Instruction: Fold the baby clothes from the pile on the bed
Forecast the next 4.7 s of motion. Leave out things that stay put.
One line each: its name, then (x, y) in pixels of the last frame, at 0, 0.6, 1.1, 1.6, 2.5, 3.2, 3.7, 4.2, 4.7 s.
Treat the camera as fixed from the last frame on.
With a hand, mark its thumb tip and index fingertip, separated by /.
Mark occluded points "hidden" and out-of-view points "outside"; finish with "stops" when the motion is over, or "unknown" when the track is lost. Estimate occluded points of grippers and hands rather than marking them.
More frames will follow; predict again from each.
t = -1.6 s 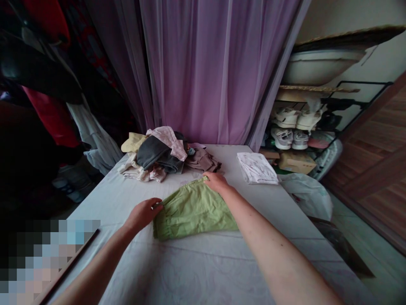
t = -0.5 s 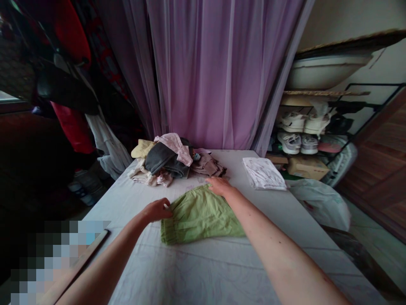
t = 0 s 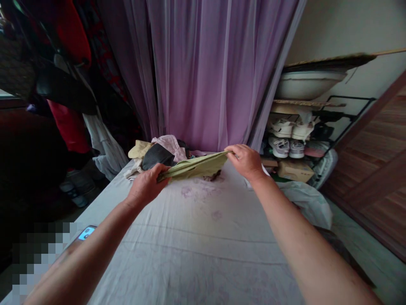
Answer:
light green baby shorts: (195, 167) (203, 224) (208, 225) (206, 225) (203, 228) (204, 226) (203, 221) (199, 224) (204, 222)
left hand: (167, 179)/(167, 173) (169, 242)/(184, 233) (190, 216)/(193, 209) (201, 227)/(199, 211) (203, 229)/(201, 211) (202, 229)/(200, 211) (200, 225)/(197, 210) (159, 222)/(164, 212) (164, 221)/(168, 214)
right hand: (226, 154)/(222, 153) (247, 248)/(235, 248) (235, 212)/(229, 210) (218, 190)/(221, 188) (213, 193)/(208, 186) (212, 200)/(215, 191) (213, 216)/(214, 204) (221, 217)/(219, 207) (177, 243)/(174, 234)

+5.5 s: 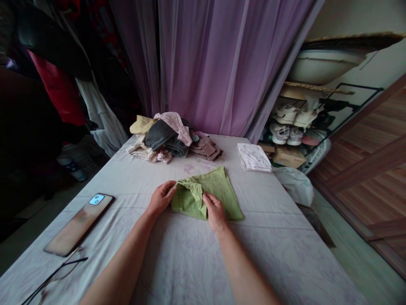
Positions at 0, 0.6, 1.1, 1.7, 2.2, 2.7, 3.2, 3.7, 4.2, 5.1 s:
right hand: (202, 195)/(197, 195) (203, 199)/(198, 198) (193, 206)/(188, 205) (217, 188)/(213, 187) (219, 176)/(220, 174) (221, 181)/(221, 182) (219, 163)/(217, 172) (217, 164)/(213, 175) (211, 168)/(212, 172) unknown

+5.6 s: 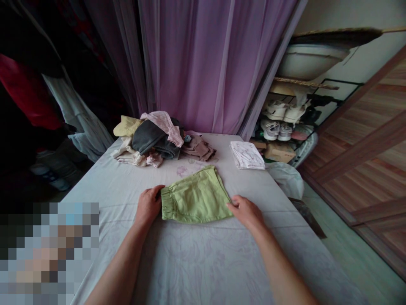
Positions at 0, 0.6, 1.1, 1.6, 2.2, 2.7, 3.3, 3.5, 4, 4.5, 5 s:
light green baby shorts: (196, 198) (201, 206) stops
left hand: (161, 195)/(166, 187) (162, 196)/(163, 193) (168, 194)/(165, 192) (170, 201)/(164, 190) (173, 199)/(171, 189) (188, 211)/(188, 197) (175, 201)/(177, 192) (174, 201)/(171, 191) (167, 198)/(169, 190) (170, 202)/(172, 192) (181, 208)/(181, 194)
right hand: (227, 205)/(230, 199) (235, 223)/(234, 215) (235, 216)/(235, 206) (218, 178)/(220, 185) (219, 178)/(220, 176) (218, 179)/(217, 173) (197, 183)/(197, 184) (198, 184)/(198, 185) (198, 185)/(196, 182) (184, 206)/(180, 195) (196, 200)/(192, 190)

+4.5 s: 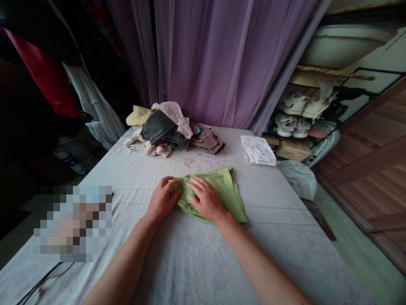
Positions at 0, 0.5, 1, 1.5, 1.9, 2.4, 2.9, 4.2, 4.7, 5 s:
left hand: (177, 190)/(179, 181) (187, 196)/(188, 184) stops
right hand: (190, 195)/(187, 184) (202, 190)/(199, 180) (226, 169)/(227, 175) (226, 178)/(225, 179) (224, 170)/(226, 176) (220, 174)/(223, 176) (229, 163)/(224, 163) (217, 184)/(221, 173) (215, 180)/(216, 170) (216, 176)/(220, 168)

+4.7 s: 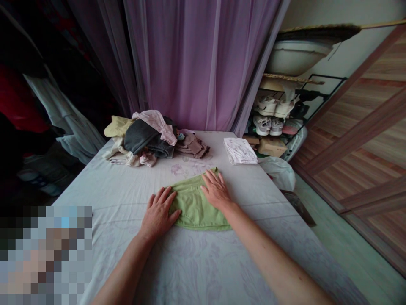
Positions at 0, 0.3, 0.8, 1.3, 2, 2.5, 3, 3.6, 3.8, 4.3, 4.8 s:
left hand: (177, 210)/(176, 194) (175, 208)/(176, 193) (177, 211)/(177, 207) (178, 223)/(180, 220) (192, 208)/(192, 202) (207, 201)/(203, 186) (198, 196)/(192, 183) (199, 196)/(192, 183) (199, 196)/(192, 183) (159, 197)/(155, 191) (166, 206)/(160, 196)
right hand: (202, 185)/(202, 175) (203, 181)/(207, 172) (230, 215)/(227, 213) (234, 220)/(227, 218) (232, 215)/(226, 214) (218, 189)/(211, 181) (202, 181)/(206, 172) (205, 205)/(205, 191) (209, 214)/(210, 199) (219, 213)/(217, 203) (211, 221)/(207, 212)

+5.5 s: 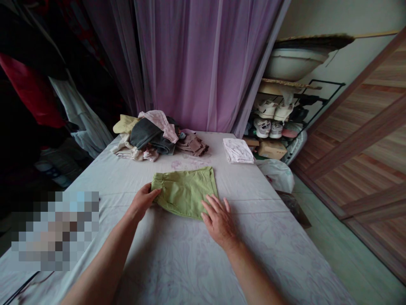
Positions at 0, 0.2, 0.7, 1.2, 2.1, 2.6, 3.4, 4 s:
light green baby shorts: (185, 192) (181, 192) (183, 193) (196, 195) (199, 193) stops
left hand: (163, 189)/(162, 187) (159, 188)/(157, 186) (166, 183)/(165, 180) (194, 180)/(191, 173) (198, 207)/(195, 191) (197, 214)/(201, 202) (185, 199)/(183, 194) (193, 209)/(188, 194)
right hand: (203, 212)/(199, 203) (189, 213)/(186, 203) (187, 188)/(184, 183) unknown

